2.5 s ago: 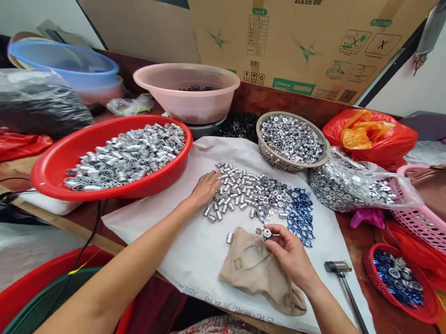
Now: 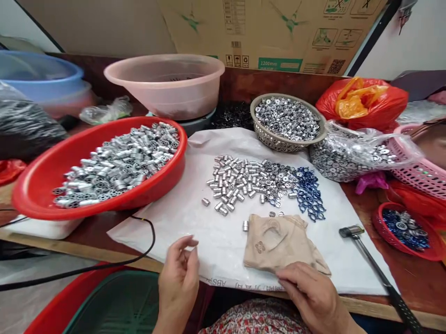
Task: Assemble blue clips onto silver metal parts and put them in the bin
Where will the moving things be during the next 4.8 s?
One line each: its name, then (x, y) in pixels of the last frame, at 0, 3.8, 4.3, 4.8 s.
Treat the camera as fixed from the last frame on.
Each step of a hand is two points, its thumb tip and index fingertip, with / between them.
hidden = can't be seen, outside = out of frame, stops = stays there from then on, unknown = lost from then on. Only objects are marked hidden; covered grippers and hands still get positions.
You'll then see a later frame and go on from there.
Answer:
left hand: (190, 242)/(188, 230) (279, 274)/(286, 247) (275, 270)/(286, 247) (275, 268)/(286, 247)

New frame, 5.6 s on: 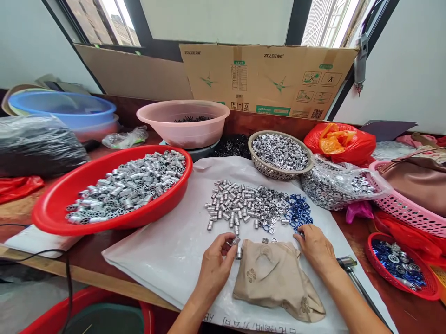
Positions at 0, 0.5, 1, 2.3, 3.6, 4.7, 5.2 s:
silver metal cylinder: (235, 241) (271, 259) (269, 285) (263, 263) (255, 255) (258, 248) (250, 251)
blue ring clip: (298, 231) (293, 236) (274, 284) (265, 264) (261, 257) (259, 247) (252, 250)
round silver metal cap: hidden hidden hidden (275, 259) (266, 255) (274, 245) (279, 250)
left hand: (238, 247)/(239, 239) (274, 260)/(272, 256) (273, 276)/(275, 295) (267, 264)/(266, 255) (260, 258)/(262, 245) (259, 247)/(255, 239) (249, 252)/(247, 245)
right hand: (297, 234)/(298, 233) (293, 242)/(290, 244) (277, 291)/(269, 279) (279, 264)/(271, 252) (267, 260)/(260, 252) (278, 249)/(273, 237) (276, 227)/(276, 228)

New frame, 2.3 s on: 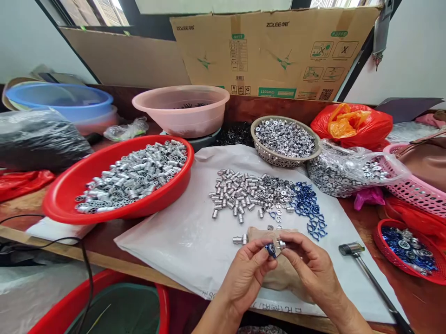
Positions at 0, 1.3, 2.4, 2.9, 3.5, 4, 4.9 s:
silver metal cylinder: (268, 249) (260, 241) (262, 235) (255, 237) (269, 241) (274, 251) (275, 264)
blue ring clip: (270, 250) (266, 243) (263, 234) (256, 236) (272, 240) (276, 251) (277, 265)
round silver metal cap: (280, 245) (271, 241) (279, 232) (284, 237) (289, 242) (296, 248) (283, 263)
left hand: (272, 250)/(271, 241) (265, 244)/(266, 232) (263, 234)/(259, 226) (253, 239)/(252, 232) (273, 244)/(271, 240) (279, 255)/(280, 248) (280, 268)/(279, 255)
right hand: (284, 250)/(276, 238) (272, 246)/(265, 238) (284, 235)/(278, 223) (280, 214)/(281, 215) (274, 246)/(270, 241) (290, 255)/(280, 240) (287, 267)/(279, 255)

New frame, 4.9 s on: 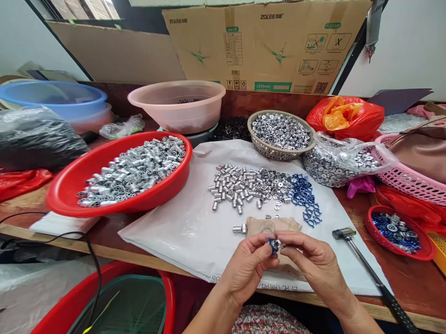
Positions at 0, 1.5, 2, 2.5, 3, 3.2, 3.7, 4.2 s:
small hammer with black grip: (364, 263) (364, 263) (364, 263) (364, 263) (364, 263) (364, 263) (365, 262) (319, 254)
silver metal cylinder: (272, 246) (268, 234) (269, 239) (267, 240) (270, 244) (271, 247) (260, 233) (265, 237)
blue ring clip: (273, 247) (269, 236) (270, 239) (270, 241) (274, 244) (276, 247) (261, 232) (265, 237)
round silver metal cap: (279, 245) (275, 232) (276, 237) (275, 240) (281, 245) (282, 248) (264, 231) (267, 234)
left hand: (275, 248)/(275, 238) (269, 233)/(269, 227) (271, 240)/(270, 232) (272, 243)/(271, 235) (279, 246)/(277, 239) (283, 248)/(279, 240) (264, 237)/(271, 224) (264, 242)/(267, 223)
right hand: (283, 249)/(275, 239) (278, 234)/(272, 223) (277, 240)/(272, 230) (277, 244)/(272, 234) (283, 252)/(278, 240) (287, 255)/(281, 243) (356, 259)/(363, 250) (316, 274)/(306, 243)

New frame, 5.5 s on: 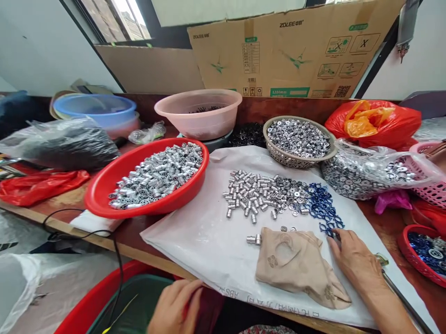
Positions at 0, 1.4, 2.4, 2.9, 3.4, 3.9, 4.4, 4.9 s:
silver metal cylinder: hidden (280, 237) (287, 257) (285, 267) (286, 273) (279, 292) (269, 246) (284, 250)
blue ring clip: (332, 234) (285, 235) (292, 256) (290, 275) (292, 272) (286, 291) (271, 246) (286, 251)
round silver metal cap: hidden hidden hidden hidden hidden hidden (284, 220) (294, 246)
right hand: (331, 238)/(332, 232) (290, 232)/(284, 230) (291, 262)/(291, 258) (291, 278)/(288, 268) (292, 280)/(290, 270) (286, 292)/(281, 282) (282, 222)/(277, 219) (295, 248)/(290, 238)

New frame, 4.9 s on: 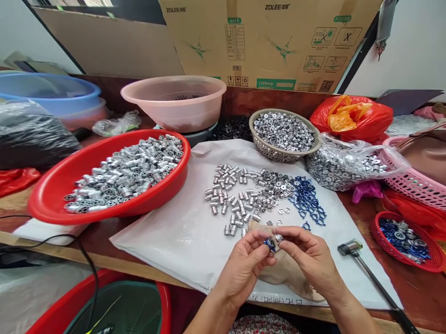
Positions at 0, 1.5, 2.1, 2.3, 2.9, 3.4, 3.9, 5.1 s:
small hammer with black grip: (370, 275) (370, 275) (370, 275) (370, 275) (370, 275) (370, 275) (371, 274) (357, 267)
silver metal cylinder: (268, 245) (269, 255) (267, 240) (265, 232) (275, 242) (271, 251) (262, 245) (265, 246)
blue ring clip: (270, 245) (273, 257) (272, 242) (267, 235) (277, 243) (275, 251) (264, 244) (265, 247)
round silver metal cap: (278, 239) (278, 254) (276, 240) (271, 239) (279, 241) (279, 251) (266, 242) (268, 244)
left hand: (272, 246)/(268, 237) (276, 255)/(276, 252) (272, 234)/(270, 229) (268, 228)/(267, 218) (277, 242)/(275, 234) (278, 253)/(275, 244) (264, 249)/(272, 238) (268, 249)/(272, 232)
right hand: (279, 242)/(274, 232) (276, 260)/(277, 252) (281, 234)/(277, 231) (290, 211)/(285, 210) (285, 242)/(278, 232) (286, 257)/(275, 244) (365, 275)/(369, 267) (348, 265)/(344, 251)

